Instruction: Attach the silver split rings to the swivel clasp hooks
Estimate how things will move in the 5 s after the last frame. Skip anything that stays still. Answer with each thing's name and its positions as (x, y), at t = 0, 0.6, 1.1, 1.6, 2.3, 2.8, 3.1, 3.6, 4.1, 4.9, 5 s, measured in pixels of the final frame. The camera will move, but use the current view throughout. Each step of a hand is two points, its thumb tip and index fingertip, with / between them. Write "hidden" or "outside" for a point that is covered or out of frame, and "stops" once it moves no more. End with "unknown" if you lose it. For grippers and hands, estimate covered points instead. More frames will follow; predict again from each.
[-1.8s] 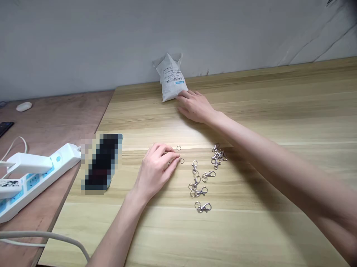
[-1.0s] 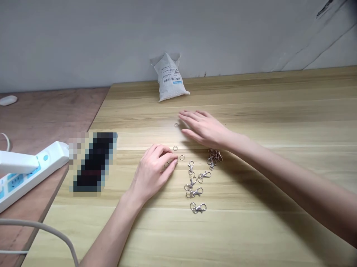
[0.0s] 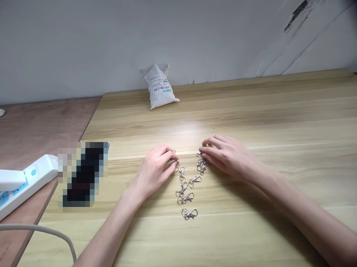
silver swivel clasp hook: (200, 154) (198, 149) (177, 158) (178, 156) (182, 155) (179, 161) (180, 166) stops
silver split ring: hidden (172, 162) (175, 161) (177, 159) (172, 158) (175, 161) (179, 166) hidden hidden (174, 162) (174, 164)
left hand: (174, 161)/(177, 162) (169, 165)/(169, 165) (174, 164)/(175, 162) (175, 163)/(179, 163) (167, 159)/(171, 159) (169, 161)/(172, 162) (174, 165)/(177, 166) (176, 166)/(179, 169) (176, 165)/(178, 162) (170, 162)/(176, 162) (170, 161)/(175, 163)
right hand: (205, 155)/(204, 154) (200, 151)/(201, 154) (179, 162)/(176, 163) (180, 161)/(177, 160) (187, 160)/(185, 163) (184, 162)/(180, 159) (182, 165)/(176, 162) (183, 166)/(173, 159) (182, 166)/(175, 165) (184, 164)/(180, 167) (185, 163)/(182, 170)

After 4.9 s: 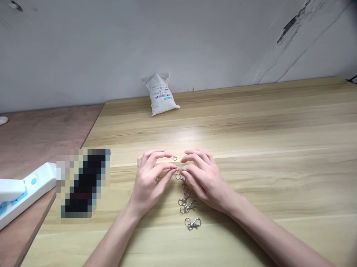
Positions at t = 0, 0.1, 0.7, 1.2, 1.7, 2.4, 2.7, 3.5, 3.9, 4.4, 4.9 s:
silver swivel clasp hook: (179, 171) (181, 173) (187, 194) (181, 195) stops
silver split ring: (177, 170) (177, 172) (176, 186) (175, 200) stops
silver swivel clasp hook: hidden hidden (203, 163) (201, 162) (198, 167) (185, 173) (185, 172) (185, 173) (185, 175) (184, 173) (183, 172)
silver split ring: (175, 158) (175, 158) (176, 160) (176, 161) (179, 168) (182, 172) (183, 171) (183, 171) (182, 172) (182, 171) (181, 169)
left hand: (173, 169)/(178, 169) (173, 169)/(178, 171) (181, 187)/(187, 190) (172, 166)/(177, 160) (176, 171)/(181, 171) (180, 174)/(184, 173) (182, 174)/(187, 169) (183, 173)/(183, 177) (182, 177)/(184, 176) (182, 174)/(185, 173) (180, 171)/(183, 173)
right hand: (186, 172)/(182, 175) (188, 170)/(185, 177) (217, 147)/(214, 150) (206, 161)/(204, 164) (206, 172)/(206, 173) (190, 173)/(189, 180) (189, 172)/(184, 174) (189, 174)/(185, 175) (189, 176)/(182, 173) stops

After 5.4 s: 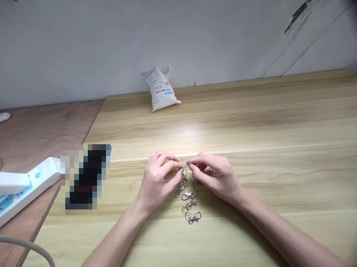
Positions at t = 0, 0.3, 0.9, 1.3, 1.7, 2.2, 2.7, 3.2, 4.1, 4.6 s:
left hand: (180, 169)/(182, 170) (179, 169)/(181, 169) (183, 174)/(184, 175) (182, 172)/(183, 173) (182, 170)/(183, 173) (183, 171)/(184, 173) (183, 172)/(184, 175) (183, 172)/(184, 174) (185, 174)/(185, 176) (186, 176)/(185, 179)
right hand: (193, 167)/(187, 167) (193, 168)/(188, 168) (192, 171)/(188, 172) (193, 169)/(189, 170) (195, 166)/(194, 170) (197, 165)/(196, 169) (196, 166)/(197, 170) (194, 169)/(195, 175) (192, 171)/(193, 176) (191, 173)/(192, 177)

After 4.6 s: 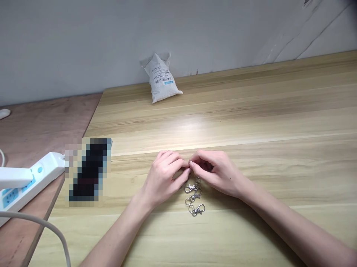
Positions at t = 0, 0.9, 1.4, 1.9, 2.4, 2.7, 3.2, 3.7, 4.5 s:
left hand: (188, 169)/(188, 172) (188, 170)/(189, 172) (188, 170)/(189, 172) (189, 170)/(188, 172) (189, 170)/(189, 172) (189, 170)/(189, 172) (188, 170)/(187, 172) (177, 162)/(178, 164) (173, 158)/(174, 161)
right hand: (194, 165)/(195, 170) (193, 167)/(194, 172) (193, 167)/(195, 172) (193, 167)/(194, 172) (193, 167)/(194, 172) (193, 167)/(194, 172) (193, 168)/(194, 172) (197, 159)/(196, 159) (190, 166)/(183, 155)

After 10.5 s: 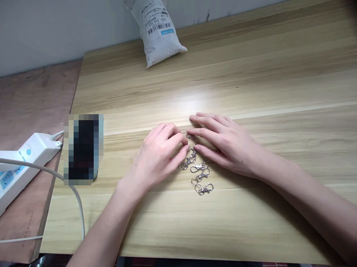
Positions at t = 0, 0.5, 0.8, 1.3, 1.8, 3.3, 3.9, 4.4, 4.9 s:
left hand: (186, 146)/(185, 146) (186, 146)/(185, 146) (187, 148)/(185, 147) (189, 151)/(187, 148) (188, 144)/(188, 144) (185, 141)/(188, 140) (186, 139)/(193, 134) (189, 141)/(192, 142) (190, 143)/(197, 139)
right hand: (198, 146)/(186, 132) (198, 147)/(186, 133) (199, 147)/(187, 132) (198, 147)/(187, 133) (199, 144)/(189, 133) (227, 131)/(233, 133) (237, 132)/(234, 134) (239, 127)/(238, 128) (229, 155)/(234, 160)

